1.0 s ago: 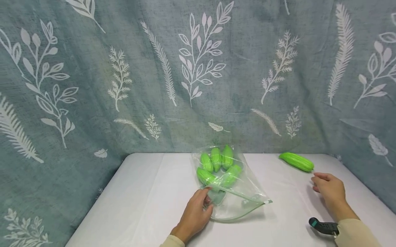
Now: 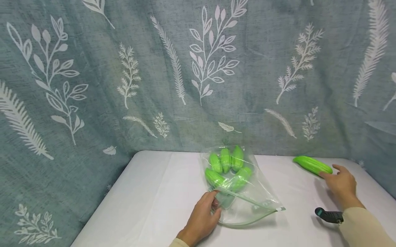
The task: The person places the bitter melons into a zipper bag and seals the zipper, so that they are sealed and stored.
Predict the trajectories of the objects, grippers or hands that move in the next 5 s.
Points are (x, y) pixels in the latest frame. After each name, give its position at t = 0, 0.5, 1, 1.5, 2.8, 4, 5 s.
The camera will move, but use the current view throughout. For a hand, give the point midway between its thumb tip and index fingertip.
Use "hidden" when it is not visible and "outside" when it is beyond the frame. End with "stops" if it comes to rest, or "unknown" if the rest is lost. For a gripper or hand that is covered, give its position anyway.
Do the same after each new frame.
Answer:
green bitter melon: (314, 165) (314, 166) (314, 166) (316, 168) (308, 176) (300, 186) (289, 188)
right hand: (329, 167) (326, 166) (326, 168) (330, 169) (320, 177) (306, 187) (297, 187)

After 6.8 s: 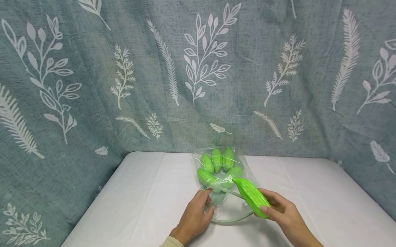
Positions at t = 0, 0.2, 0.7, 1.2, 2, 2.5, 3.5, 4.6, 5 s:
green bitter melon: (252, 197) (248, 200) (242, 209) (240, 211) (238, 210) (235, 210) (229, 195) (225, 179) (224, 175)
right hand: (262, 195) (258, 197) (251, 205) (248, 207) (245, 205) (242, 203) (232, 194) (230, 180) (230, 177)

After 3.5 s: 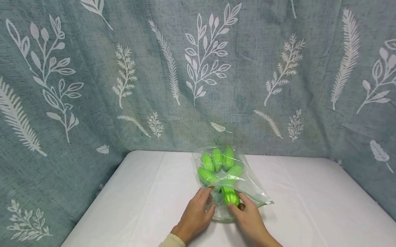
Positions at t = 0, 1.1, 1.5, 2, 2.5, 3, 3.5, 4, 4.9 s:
green bitter melon: (230, 193) (225, 178) (224, 174) (223, 169) (220, 166) stops
right hand: (233, 193) (230, 179) (230, 175) (230, 173) (230, 173) (229, 172) (229, 173) (229, 176) (222, 199)

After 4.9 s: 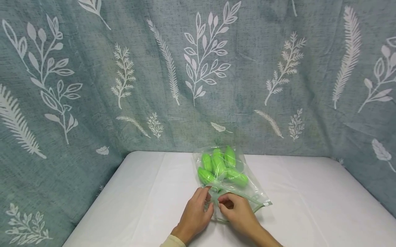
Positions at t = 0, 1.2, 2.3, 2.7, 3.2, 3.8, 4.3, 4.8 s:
left hand: (216, 193) (214, 192) (213, 191) (213, 190) (215, 192) (222, 193) (233, 196) (255, 203)
right hand: (223, 200) (265, 193) (266, 197) (265, 199) (265, 200) (264, 200) (262, 199) (260, 202)

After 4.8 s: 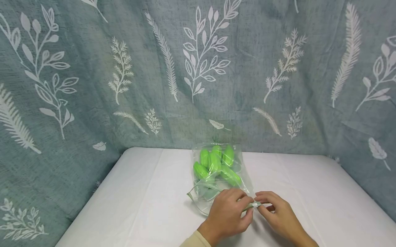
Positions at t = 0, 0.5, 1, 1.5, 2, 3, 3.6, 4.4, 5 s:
left hand: (253, 201) (257, 203) (254, 203) (253, 203) (252, 202) (247, 199) (246, 200) (228, 197) (215, 195)

